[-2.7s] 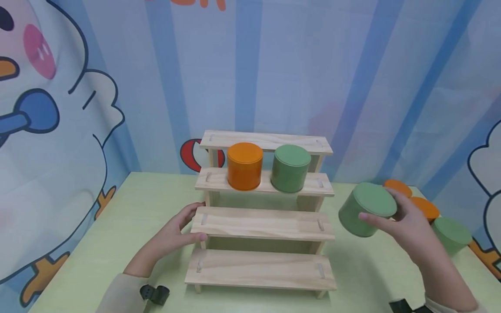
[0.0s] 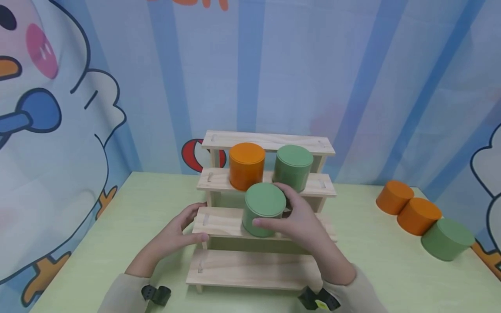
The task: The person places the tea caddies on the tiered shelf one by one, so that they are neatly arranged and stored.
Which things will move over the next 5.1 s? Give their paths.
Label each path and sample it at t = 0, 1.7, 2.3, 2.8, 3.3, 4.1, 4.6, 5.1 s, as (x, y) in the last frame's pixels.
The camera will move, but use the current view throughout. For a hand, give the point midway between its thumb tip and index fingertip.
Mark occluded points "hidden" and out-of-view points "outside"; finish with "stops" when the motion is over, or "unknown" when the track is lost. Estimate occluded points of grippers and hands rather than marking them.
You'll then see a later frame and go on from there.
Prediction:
green tea caddy: (264, 210) (248, 213) stops
right hand: (261, 197) (244, 199) (243, 199) (244, 200) (253, 200) (295, 202) (329, 202) (353, 204)

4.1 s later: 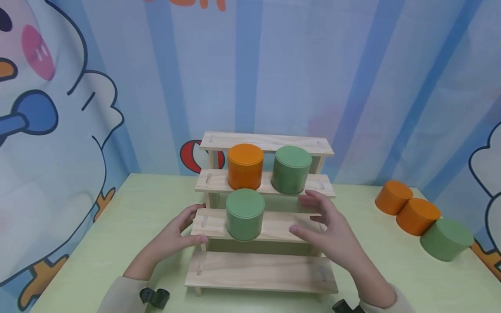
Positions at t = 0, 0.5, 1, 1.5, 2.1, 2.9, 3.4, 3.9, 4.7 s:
right hand: (294, 203) (328, 203) (352, 205) (370, 208) (393, 211) (448, 217) (474, 227) (468, 234) (452, 232)

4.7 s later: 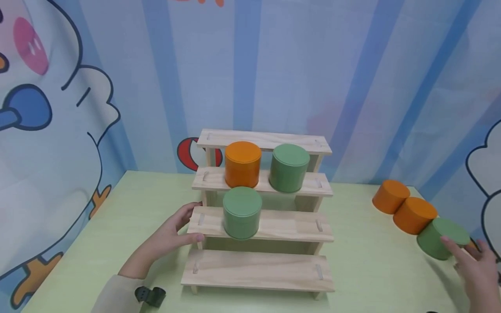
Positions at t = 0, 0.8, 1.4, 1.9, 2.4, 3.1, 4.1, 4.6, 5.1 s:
green tea caddy: (442, 238) (443, 239) (442, 239) (444, 242) (452, 239) (429, 222) (388, 215) (363, 214) (332, 213)
right hand: (448, 231) (437, 228) (434, 224) (440, 228) (445, 221) (423, 204) (385, 200) (362, 200) (330, 200)

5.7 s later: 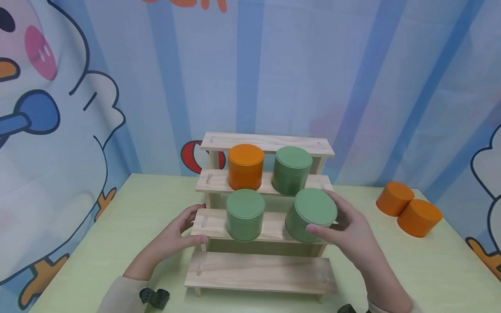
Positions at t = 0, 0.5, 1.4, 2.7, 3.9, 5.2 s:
green tea caddy: (311, 216) (299, 218) (293, 218) stops
right hand: (307, 203) (294, 204) (288, 204) (292, 201) (367, 182) (425, 190)

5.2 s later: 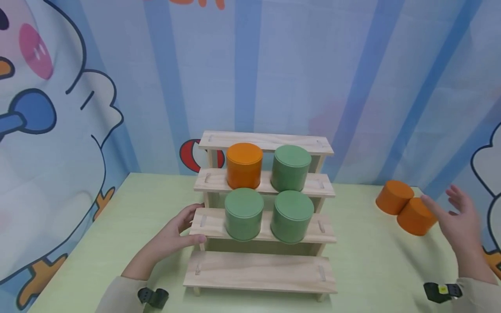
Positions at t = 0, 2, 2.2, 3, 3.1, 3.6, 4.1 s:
right hand: (424, 189) (417, 202) unknown

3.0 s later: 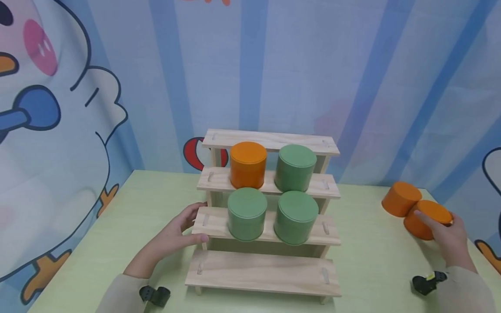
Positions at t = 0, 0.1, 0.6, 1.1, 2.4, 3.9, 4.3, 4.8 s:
orange tea caddy: (427, 219) (428, 219) (431, 218) (425, 213) (379, 238) (274, 266) (260, 266) (251, 265)
right hand: (418, 207) (419, 207) (423, 205) (415, 199) (371, 223) (270, 250) (255, 253) (247, 251)

